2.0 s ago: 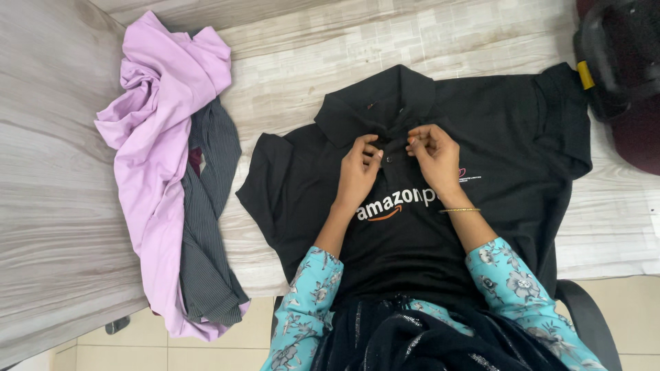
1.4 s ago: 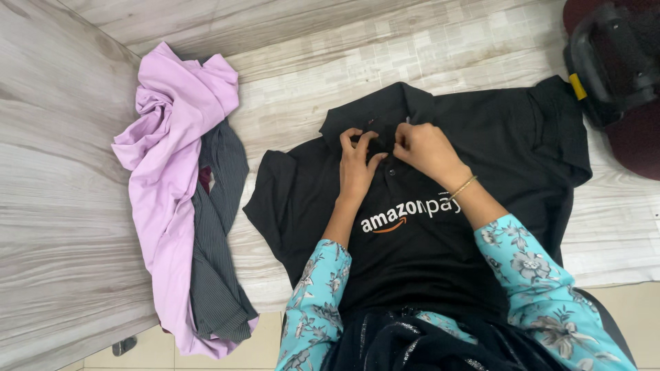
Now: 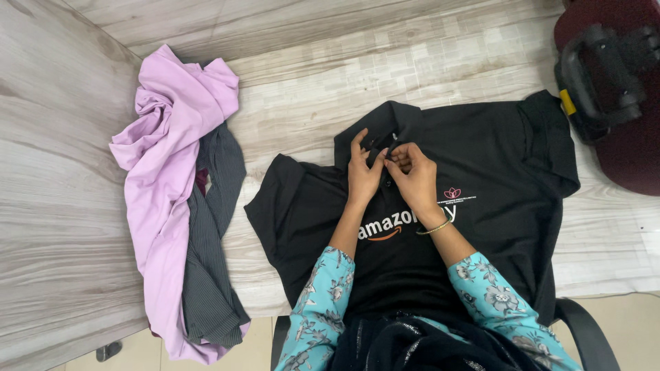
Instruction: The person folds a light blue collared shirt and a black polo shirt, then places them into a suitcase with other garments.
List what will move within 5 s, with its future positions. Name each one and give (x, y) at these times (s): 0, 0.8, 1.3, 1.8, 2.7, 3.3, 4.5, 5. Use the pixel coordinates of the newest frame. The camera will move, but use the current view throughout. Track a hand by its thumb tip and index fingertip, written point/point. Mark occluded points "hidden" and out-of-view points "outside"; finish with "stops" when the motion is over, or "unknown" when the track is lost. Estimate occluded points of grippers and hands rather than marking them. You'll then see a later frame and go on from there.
black polo shirt: (418, 247) (414, 247) (413, 251) (410, 250) (412, 252) (416, 250) (537, 90) (370, 159)
left hand: (385, 152)/(366, 130) (390, 178)/(371, 132) (386, 178)/(381, 148) (380, 162)/(381, 133) (386, 174)/(388, 162) (317, 179)/(307, 160) outside (334, 138)/(310, 106)
right hand: (387, 160)/(393, 154) (391, 171)/(391, 162) (387, 181)/(388, 171) (386, 177)/(389, 166) (392, 174)/(396, 172) (473, 122)/(477, 97) (565, 232)/(541, 193) (368, 237)/(357, 210)

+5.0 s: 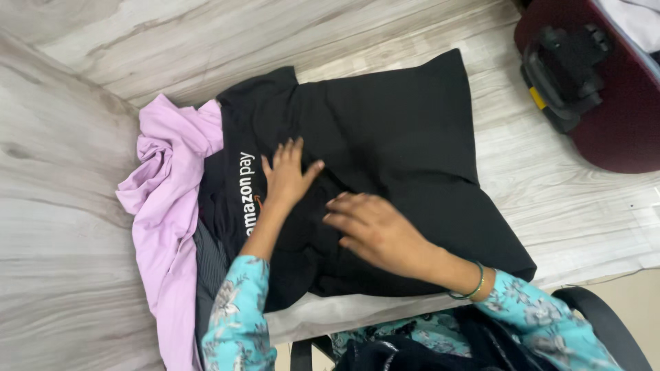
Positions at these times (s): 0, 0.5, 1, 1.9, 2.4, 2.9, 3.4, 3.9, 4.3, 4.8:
black polo shirt: (356, 180) (355, 190) (358, 185) (366, 198) (371, 206) (378, 217) (382, 176) (382, 171) (369, 167) (375, 170)
left hand: (319, 165)/(294, 139) (324, 194)/(305, 172) (323, 198)/(306, 177) (329, 206)/(314, 185) (336, 221)/(320, 199) (332, 189)/(316, 161) (311, 128)/(291, 109) (302, 132)/(286, 117) (258, 191)/(238, 176) (219, 195)/(204, 196)
right hand: (354, 251)/(340, 226) (457, 226)/(467, 209) (529, 208)/(528, 192) (465, 125)/(463, 114) (418, 178)/(429, 148) (438, 142)/(455, 112) (419, 83)/(433, 56) (404, 197)/(403, 162) (404, 194)/(405, 162) (408, 196)/(410, 166)

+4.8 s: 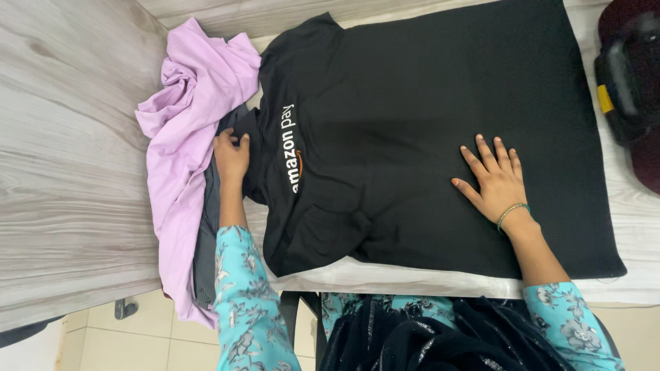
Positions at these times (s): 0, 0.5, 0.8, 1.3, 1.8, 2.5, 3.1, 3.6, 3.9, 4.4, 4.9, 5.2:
black polo shirt: (423, 144) (421, 142) (419, 140) (420, 141) (423, 145) (415, 159) (423, 147) (422, 168) (435, 136) (430, 127) (423, 127) (421, 125)
left hand: (250, 138)/(235, 135) (248, 123)/(239, 118) (226, 128)/(217, 131) (234, 166)/(230, 171) (310, 138)/(293, 109) (402, 268)/(404, 219) (385, 252)/(392, 235) (337, 278)/(350, 270) (363, 197)/(355, 190) (358, 146)/(336, 112) (325, 158)/(309, 157) (333, 167)/(322, 161)
right hand: (453, 181)/(464, 148) (454, 182)/(464, 150) (454, 182)/(464, 149) (454, 181)/(464, 149) (459, 185)/(470, 153) (518, 187)/(544, 154) (529, 248)/(518, 225) (614, 298)/(604, 293) (636, 201)/(644, 195) (540, 171)/(568, 140) (451, 175)/(470, 145) (449, 174)/(468, 143)

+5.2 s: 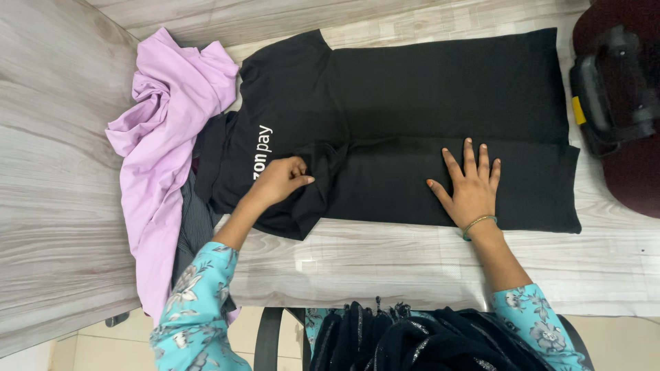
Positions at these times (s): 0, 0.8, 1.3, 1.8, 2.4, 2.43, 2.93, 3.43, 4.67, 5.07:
black polo shirt: (400, 134) (403, 132) (410, 132) (404, 132) (405, 139) (405, 139) (411, 159) (416, 146) stops
maroon suitcase: (621, 105) (621, 105) (621, 105) (621, 105) (621, 105) (621, 105) (621, 105) (621, 105) outside outside
left hand: (313, 180)/(302, 173) (244, 164)/(235, 165) (240, 186)/(233, 188) (200, 168)/(209, 171) (287, 179)/(275, 151) (305, 180)/(295, 148) (344, 219)/(328, 181) (354, 179)/(344, 156) unknown
right hand: (428, 182)/(445, 151) (432, 180)/(449, 150) (518, 195)/(535, 181) (593, 222)/(597, 227) (466, 186)/(480, 162) (452, 184)/(469, 156) (461, 208)/(485, 175) (550, 157)/(559, 151) outside outside

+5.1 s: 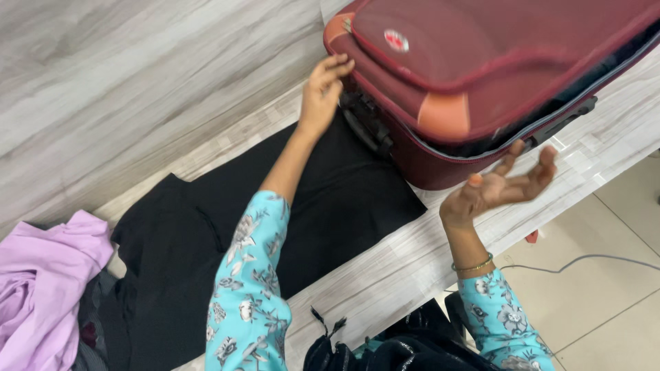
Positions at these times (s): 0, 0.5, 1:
maroon suitcase: (485, 72) (454, 86) (454, 95)
left hand: (336, 80)/(346, 57) (337, 121)/(351, 77) (366, 129)/(389, 103)
right hand: (468, 170)/(538, 163) (438, 140)/(444, 131) (444, 141)/(442, 146)

